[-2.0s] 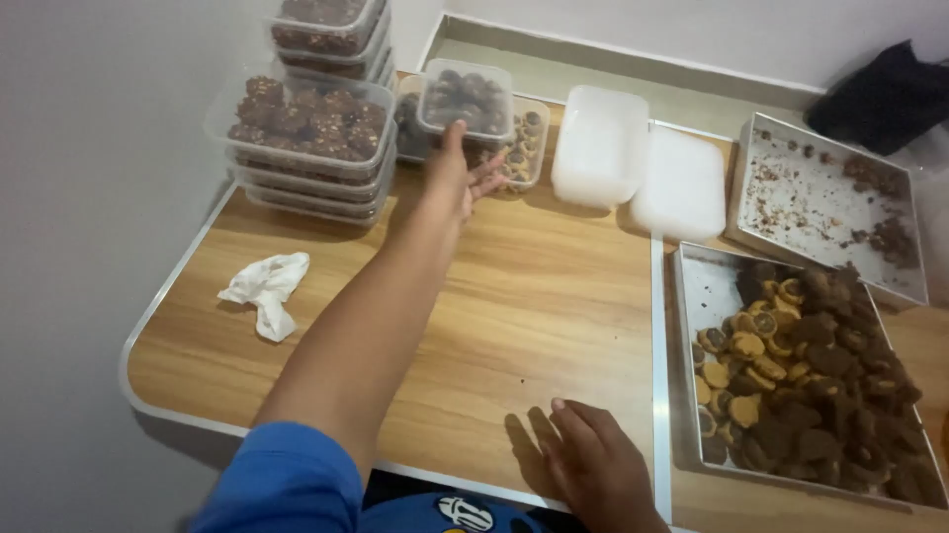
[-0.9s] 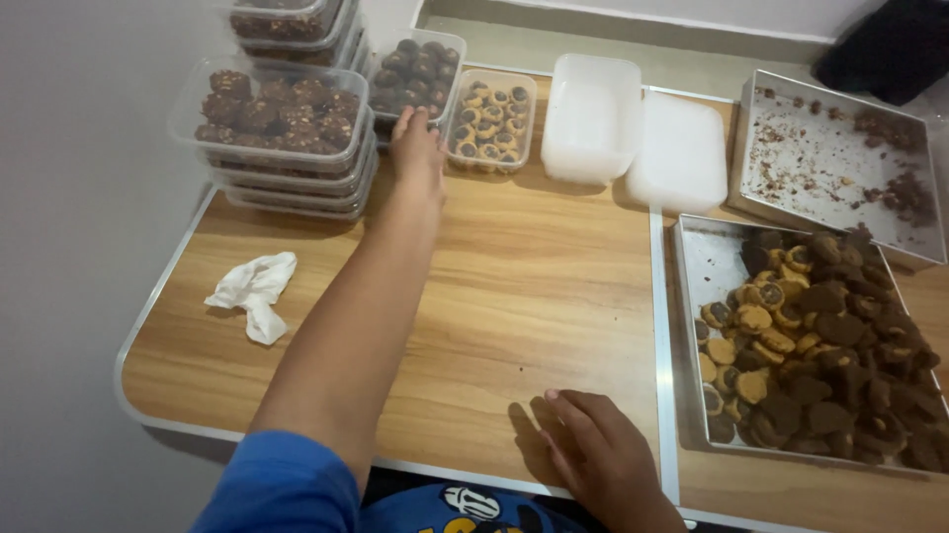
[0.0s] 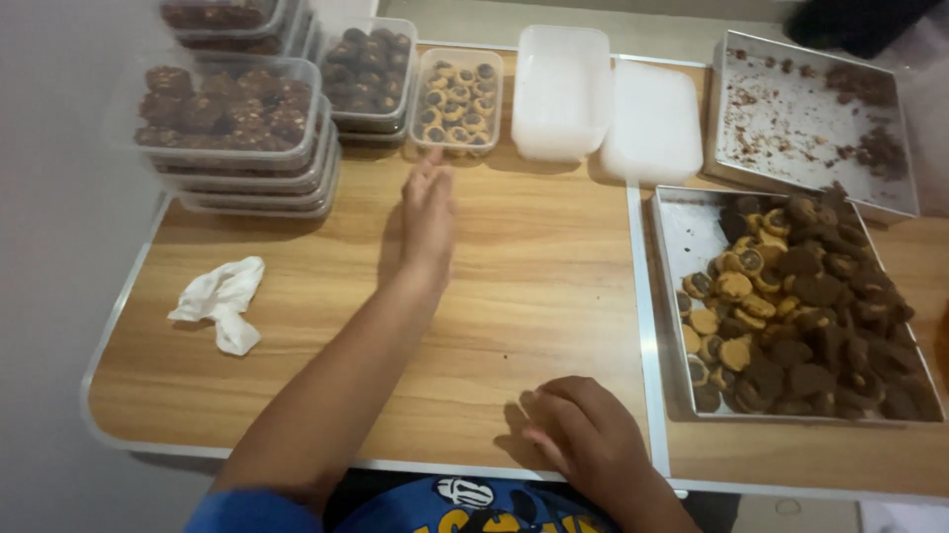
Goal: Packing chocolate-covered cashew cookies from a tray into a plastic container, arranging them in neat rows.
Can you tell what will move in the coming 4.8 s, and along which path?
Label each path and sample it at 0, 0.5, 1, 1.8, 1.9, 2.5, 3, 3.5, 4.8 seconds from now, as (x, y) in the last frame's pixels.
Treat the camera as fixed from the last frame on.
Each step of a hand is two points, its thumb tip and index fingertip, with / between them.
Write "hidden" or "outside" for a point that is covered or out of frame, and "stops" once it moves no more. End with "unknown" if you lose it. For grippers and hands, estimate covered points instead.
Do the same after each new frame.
clear rectangular plastic container: (562, 83) (562, 83) (562, 83) (568, 76) (570, 74) (437, 276) (421, 317) (391, 317) (470, 377)
crumpled white tissue: (221, 299) (221, 299) (221, 299) (221, 299) (221, 299) (221, 299) (277, 299) (438, 343) (423, 319)
left hand: (446, 176)/(435, 151) (489, 216)/(495, 215) (479, 205)/(487, 203) (480, 201)/(488, 200) (480, 202)/(488, 202) (322, 274)/(311, 249) (286, 296)/(284, 291) (376, 347)/(369, 274) (416, 355)/(483, 354)
right hand: (525, 431)/(538, 400) (567, 434)/(554, 417) (595, 136)/(592, 128) (615, 84)/(610, 83) (626, 67)/(622, 64) (497, 327)/(499, 311) (465, 387)/(455, 357) (473, 370)/(464, 359) (435, 455)/(434, 353)

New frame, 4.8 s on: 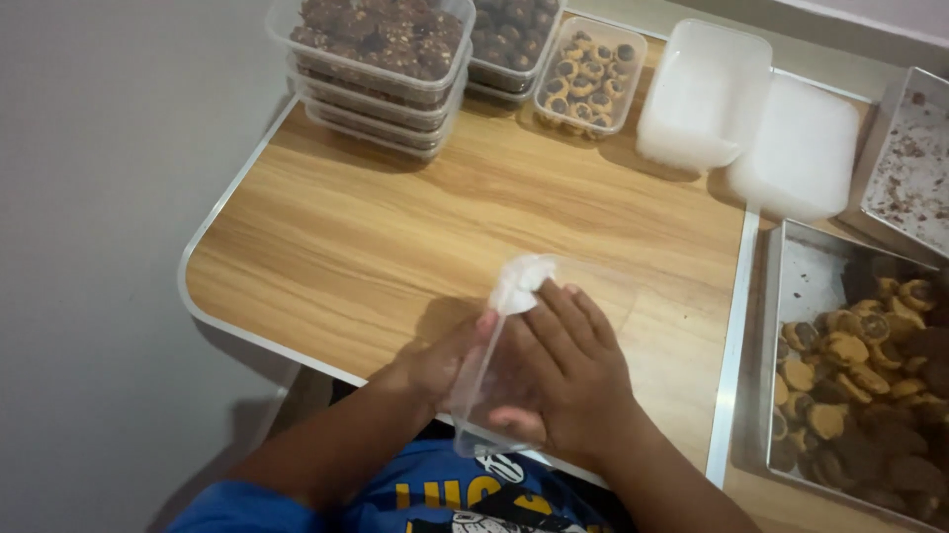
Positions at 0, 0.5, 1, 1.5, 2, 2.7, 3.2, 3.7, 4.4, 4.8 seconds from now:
clear rectangular plastic container: (537, 355) (524, 321) (493, 269) (515, 272) (540, 275) (554, 309) (595, 321) (573, 325) (581, 323) (583, 323)
crumpled white tissue: (522, 283) (472, 337) (509, 299) (482, 339) (524, 361) (566, 328) (592, 331) (280, 220) (263, 243) (263, 243)
left hand: (495, 318)/(560, 337) (459, 277)/(559, 257) (413, 253)/(514, 199) (467, 250)/(527, 207) (493, 246)/(539, 231) (527, 262)/(558, 264) (594, 359)/(619, 283) (273, 250)/(322, 216) (406, 252)/(391, 166) (553, 158)/(561, 146)
right hand: (491, 419)/(511, 321) (478, 494)/(458, 374) (470, 431)/(505, 330) (496, 385)/(473, 354) (513, 398)/(504, 374) (581, 330)/(559, 318) (622, 319)/(570, 301) (714, 270)/(658, 272) (598, 425)/(578, 403) (613, 417)/(641, 437)

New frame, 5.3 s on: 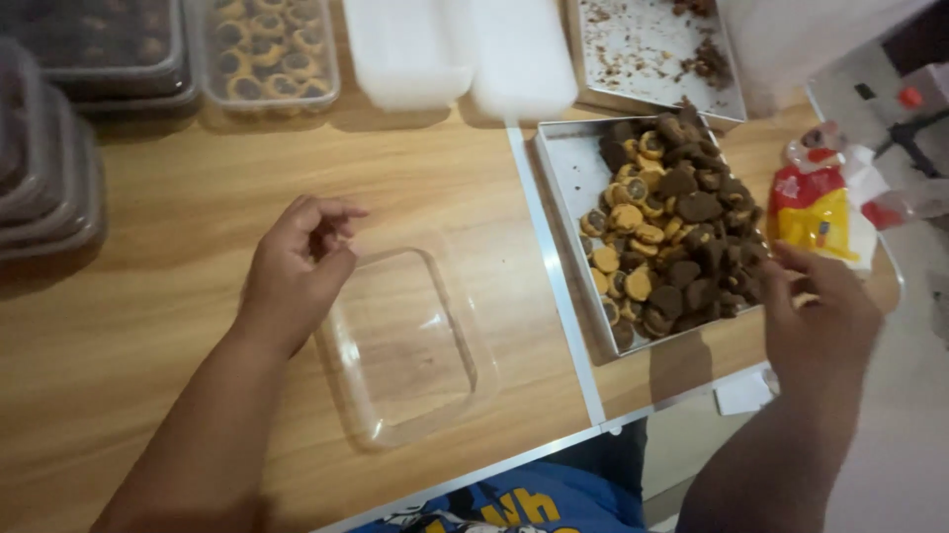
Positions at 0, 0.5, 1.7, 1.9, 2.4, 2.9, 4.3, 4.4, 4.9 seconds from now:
chocolate cashew cookie: hidden hidden (417, 410) (415, 411) (423, 413) (436, 419) stops
left hand: (344, 251)/(365, 218) (348, 258)/(380, 231) (368, 261)/(401, 250) (369, 260)/(403, 250) (374, 258)/(402, 250) (368, 259)/(399, 250) (386, 263)/(404, 250) (388, 263)/(404, 252) (379, 265)/(409, 258)
right hand: (769, 267)/(782, 247) (710, 262)/(725, 238) (463, 412)/(411, 423) (429, 416)/(403, 416) (428, 400)/(422, 382) (500, 358)/(488, 349) (587, 324)/(608, 335) (588, 324)/(605, 334) (690, 221)/(715, 201)

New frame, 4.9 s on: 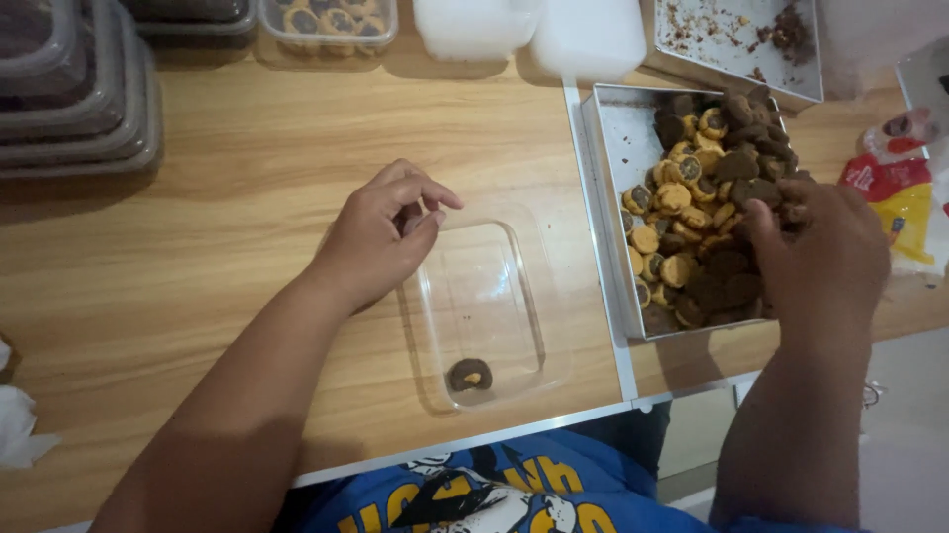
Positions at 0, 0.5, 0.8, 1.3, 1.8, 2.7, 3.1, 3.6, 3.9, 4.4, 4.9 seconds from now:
chocolate cashew cookie: hidden (762, 198) (584, 285) (484, 322) (458, 336) (458, 350) stops
chocolate cashew cookie: hidden hidden hidden hidden hidden hidden (737, 168) (560, 251) (471, 304) (460, 278) (451, 318)
right hand: (757, 206)/(789, 188) (734, 201)/(765, 172) (584, 321)/(568, 276) (481, 333)/(456, 323) (463, 341)/(443, 339) (646, 226)/(635, 202) (746, 177)/(752, 143) (570, 269)/(545, 253) (485, 301)/(459, 298) (472, 290)/(473, 268) (461, 320)/(451, 307)

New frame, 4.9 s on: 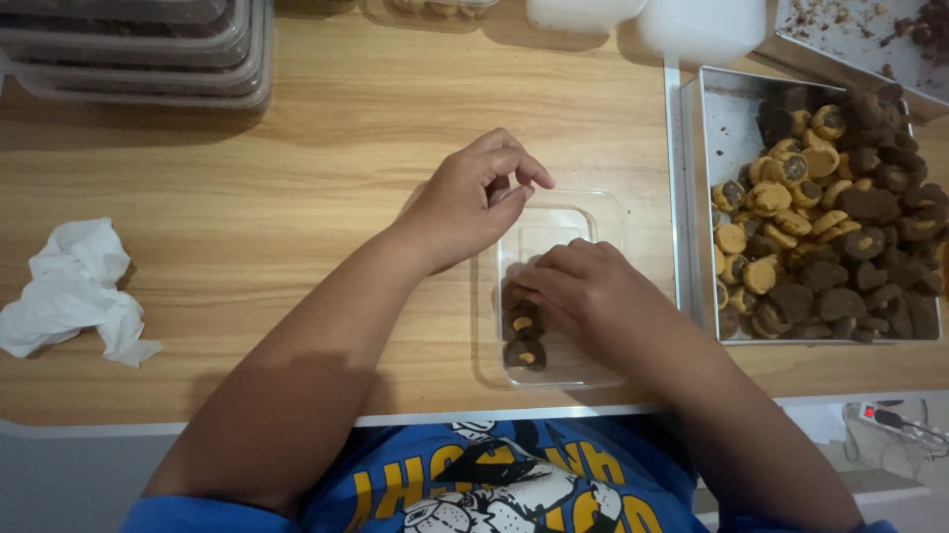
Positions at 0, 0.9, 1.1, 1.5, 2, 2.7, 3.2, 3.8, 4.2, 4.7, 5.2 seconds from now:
chocolate cashew cookie: hidden hidden (769, 248) (678, 247) (521, 260) stops
chocolate cashew cookie: hidden hidden hidden hidden hidden hidden (758, 96) (529, 231) (523, 238) stops
right hand: (527, 296)/(518, 282) (801, 248)/(807, 227) (760, 259)/(767, 235) (675, 262)/(672, 232) (528, 270)/(515, 252) (792, 103)/(790, 79) (755, 98)/(741, 94) (553, 236)/(536, 235) (583, 225)/(559, 223) (759, 95)/(809, 83) (777, 100)/(782, 94)

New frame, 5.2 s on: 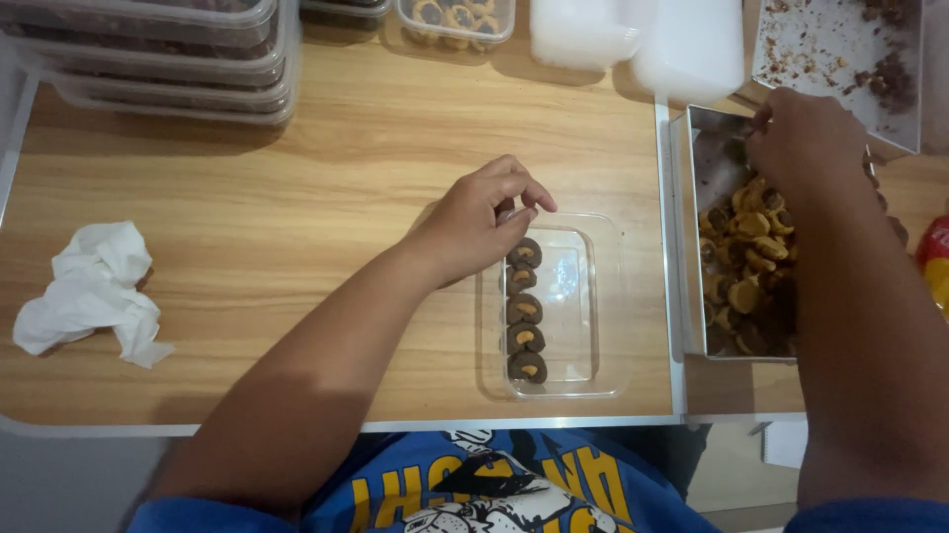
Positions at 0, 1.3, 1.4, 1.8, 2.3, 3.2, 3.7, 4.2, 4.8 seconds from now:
chocolate cashew cookie: (746, 145) (570, 365) stops
chocolate cashew cookie: hidden (776, 318) (776, 318) (776, 318) (776, 318) (786, 319) (789, 313) (591, 320) (587, 315)
right hand: (756, 137)/(761, 132) (581, 363)/(569, 354) (580, 367)/(569, 350) (583, 366)/(565, 346) (585, 361)/(562, 341) (768, 328)/(790, 291) (766, 319)/(775, 305) (598, 322)/(564, 315) (584, 323)/(573, 303)

